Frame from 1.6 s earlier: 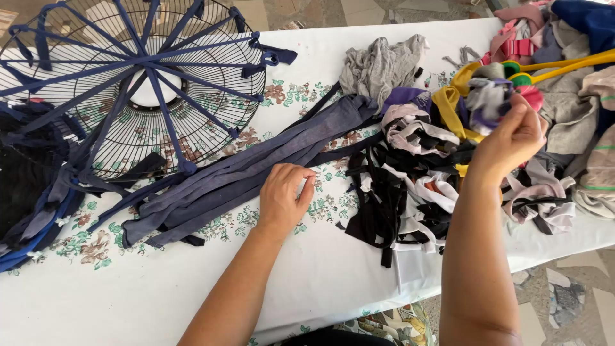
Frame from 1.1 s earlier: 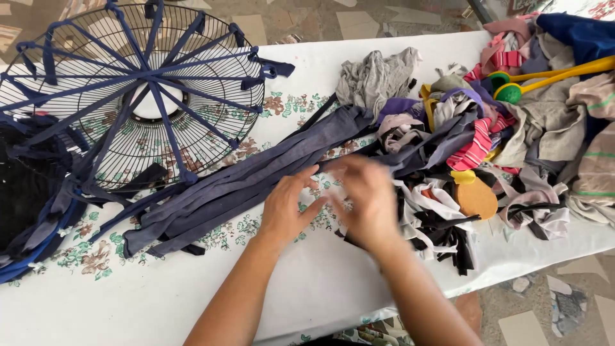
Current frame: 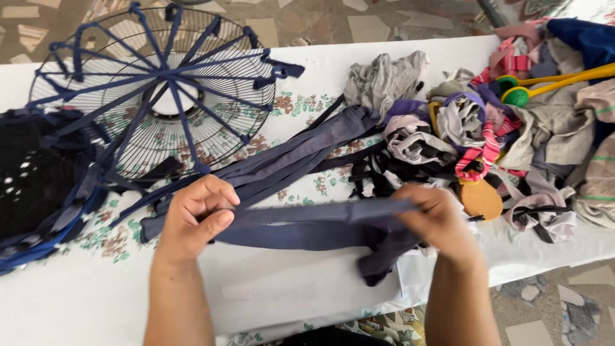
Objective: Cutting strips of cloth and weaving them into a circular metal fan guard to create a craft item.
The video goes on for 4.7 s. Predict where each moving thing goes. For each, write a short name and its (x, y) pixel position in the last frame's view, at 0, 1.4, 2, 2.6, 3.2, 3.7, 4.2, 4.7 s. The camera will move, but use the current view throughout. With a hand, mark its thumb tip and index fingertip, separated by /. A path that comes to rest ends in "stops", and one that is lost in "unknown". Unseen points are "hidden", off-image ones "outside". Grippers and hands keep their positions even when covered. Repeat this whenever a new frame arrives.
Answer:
wide navy cloth strip: (322, 221) (271, 243) (275, 241) stops
orange-handled scissors: hidden hidden hidden (430, 189) (430, 189) (430, 189) (430, 189) (388, 210)
bunch of black and white scraps: (423, 183) (423, 183) (408, 195) (424, 166) (427, 160) (414, 195) (423, 201) (412, 200)
left hand: (227, 214)/(224, 200) (283, 206)/(275, 210) (283, 203)/(275, 207) (284, 203)/(275, 207) (285, 204)/(276, 208) (286, 205)/(277, 209) (285, 204)/(276, 208) (281, 200)/(277, 205)
right hand: (396, 211)/(394, 212) (382, 214)/(396, 189) (399, 183)/(409, 169) (432, 181)/(446, 165) (432, 192)/(459, 165) (422, 196)/(430, 183) (449, 195)/(450, 183) (383, 213)/(400, 196)

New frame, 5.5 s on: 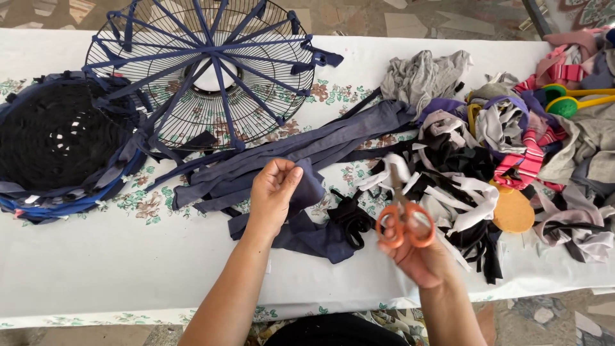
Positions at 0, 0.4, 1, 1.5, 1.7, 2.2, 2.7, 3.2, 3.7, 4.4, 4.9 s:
wide navy cloth strip: (298, 219) (296, 217) (302, 209) (316, 218) (321, 218) (321, 217) (315, 229) (324, 220) (296, 207) (313, 235) (287, 225)
orange-handled scissors: (402, 211) (404, 217) (361, 254) (365, 248) (365, 248) (373, 251) (377, 249) (390, 213) (414, 199) (396, 239) (385, 235)
narrow white cloth strip: (386, 173) (342, 155) stops
small white fabric label: hidden hidden hidden hidden hidden hidden (346, 222) (362, 223) (379, 224) (355, 161) (375, 187)
left hand: (300, 171)/(298, 170) (292, 164)/(295, 165) (304, 162)/(307, 159) (330, 189)/(326, 163) (336, 200)/(344, 182) (334, 203)/(336, 204) (334, 208)/(339, 208) (343, 204)/(344, 227) (373, 229)/(368, 175) (339, 168)/(339, 172) (362, 196)/(358, 196)
right hand: (413, 218)/(396, 210) (403, 233)/(389, 221) (394, 283)/(341, 272) (394, 269)/(343, 267) (396, 276)/(345, 265) (401, 279)/(358, 268) (386, 263)/(376, 276) (354, 238)/(388, 218) (386, 225)/(388, 209) (388, 260)/(386, 240) (375, 255)/(373, 251)

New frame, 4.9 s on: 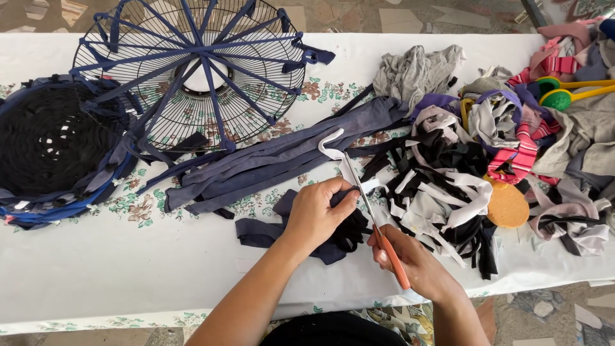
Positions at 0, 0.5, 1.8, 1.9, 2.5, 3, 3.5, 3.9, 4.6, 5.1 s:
wide navy cloth strip: (283, 226) (282, 225) (311, 225) (308, 229) (293, 223) (309, 228) (319, 223) (310, 236) (328, 245) (323, 236)
orange-handled scissors: (379, 234) (383, 241) (469, 213) (457, 218) stops
bunch of black cloth strips: (352, 229) (352, 229) (352, 229) (352, 229) (432, 173) (445, 165) stops
small white fabric label: (369, 185) (366, 190) hidden hidden (251, 264) stops
left hand: (358, 196)/(354, 195) (357, 197)/(351, 198) (319, 228)/(307, 192) (308, 224)/(302, 201) (266, 203)/(261, 196) (286, 196)/(274, 165) (345, 210)/(340, 201) (256, 174)/(272, 205) (305, 213)/(315, 232) (353, 276)/(361, 267)
right hand: (372, 255)/(370, 250) (366, 257)/(380, 240) (396, 214)/(413, 198) (367, 226)/(382, 200) (396, 190)/(409, 167) (346, 205)/(345, 197) (329, 249)/(337, 182) (323, 260)/(324, 262) (359, 243)/(365, 251) (386, 204)/(391, 202)

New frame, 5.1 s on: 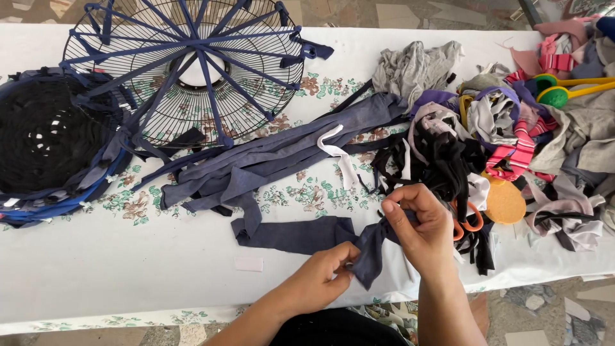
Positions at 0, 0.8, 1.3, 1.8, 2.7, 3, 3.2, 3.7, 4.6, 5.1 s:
wide navy cloth strip: (322, 235) (330, 234) (297, 235) (321, 238) (329, 238) (335, 239) (347, 240) (342, 242) (356, 246) (355, 246)
narrow white cloth strip: (335, 151) (335, 151) (335, 151) (335, 151) (335, 151) (341, 155) (391, 167) (386, 172) stops
left hand: (352, 276)/(360, 267) (378, 272)/(367, 282) (372, 263)/(362, 219) (374, 271)/(363, 265) (353, 279)/(332, 288) (305, 238)/(312, 235) (322, 238)/(326, 234) (309, 245)/(309, 245) (386, 323)/(357, 320) (391, 318)/(359, 314)
right hand: (387, 204)/(391, 202) (438, 176)/(440, 180) (375, 215)/(381, 209) (375, 214)/(382, 205) (372, 169)/(384, 168) (365, 169)/(372, 168) (410, 175)/(425, 165) (371, 195)/(383, 194) (467, 159)/(455, 182) (404, 161)/(406, 177)

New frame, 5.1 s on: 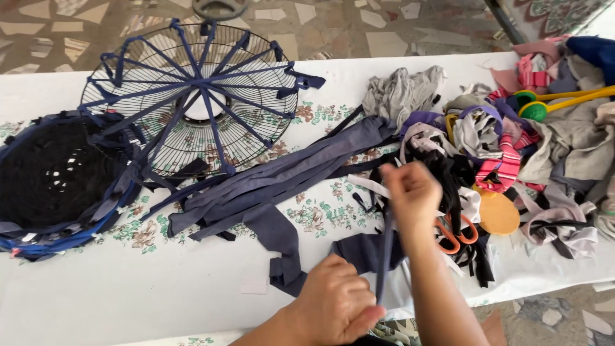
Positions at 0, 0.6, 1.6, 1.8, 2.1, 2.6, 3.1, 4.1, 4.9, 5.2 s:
wide navy cloth strip: (351, 252) (349, 252) (372, 146) (348, 147) (319, 134) (341, 194) (347, 160) (335, 176) (352, 153) (344, 156)
left hand: (387, 318)/(358, 317) (313, 207)/(304, 209) (318, 131)/(311, 156) (275, 132)/(279, 160) (212, 111)/(230, 136) (344, 138)/(346, 133) (304, 134)/(289, 164) (339, 146)/(337, 146) (319, 138)/(298, 165) (315, 138)/(296, 164)
right hand: (393, 168)/(397, 182) (366, 159)/(377, 166) (444, 97)/(451, 114) (435, 99)/(437, 116) (412, 93)/(418, 109) (339, 115)/(347, 124) (385, 116)/(391, 124) (326, 131)/(333, 128) (394, 105)/(392, 116) (374, 115)/(376, 127)

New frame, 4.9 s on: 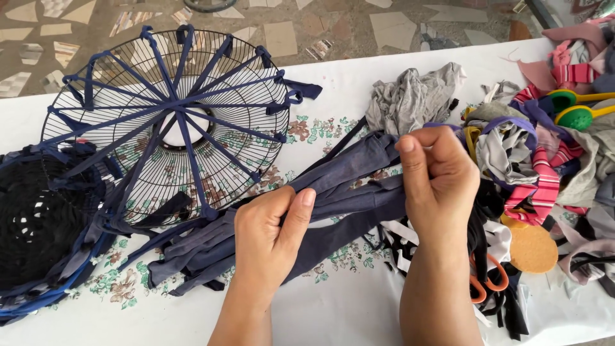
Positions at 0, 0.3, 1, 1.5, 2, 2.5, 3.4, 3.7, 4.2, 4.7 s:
wide navy cloth strip: (356, 204) (346, 207) (338, 202) (323, 199) (317, 233) (340, 189) (316, 187) (343, 189) (344, 190) (299, 186)
left hand: (311, 190)/(289, 221) (306, 188)/(286, 219) (286, 186)/(272, 217) (248, 185)/(244, 219) (301, 192)/(287, 150) (292, 179)/(281, 208) (328, 192)/(309, 152) (323, 185)/(312, 197) (261, 200)/(255, 237) (249, 167)/(225, 170)
right hand: (408, 136)/(407, 147) (382, 151)/(386, 163) (385, 145)/(386, 156) (381, 142)/(386, 141) (326, 178)/(327, 167) (390, 146)/(399, 149) (326, 168)/(325, 162) (358, 158)/(361, 158) (432, 115)/(433, 129) (350, 143)/(356, 152)

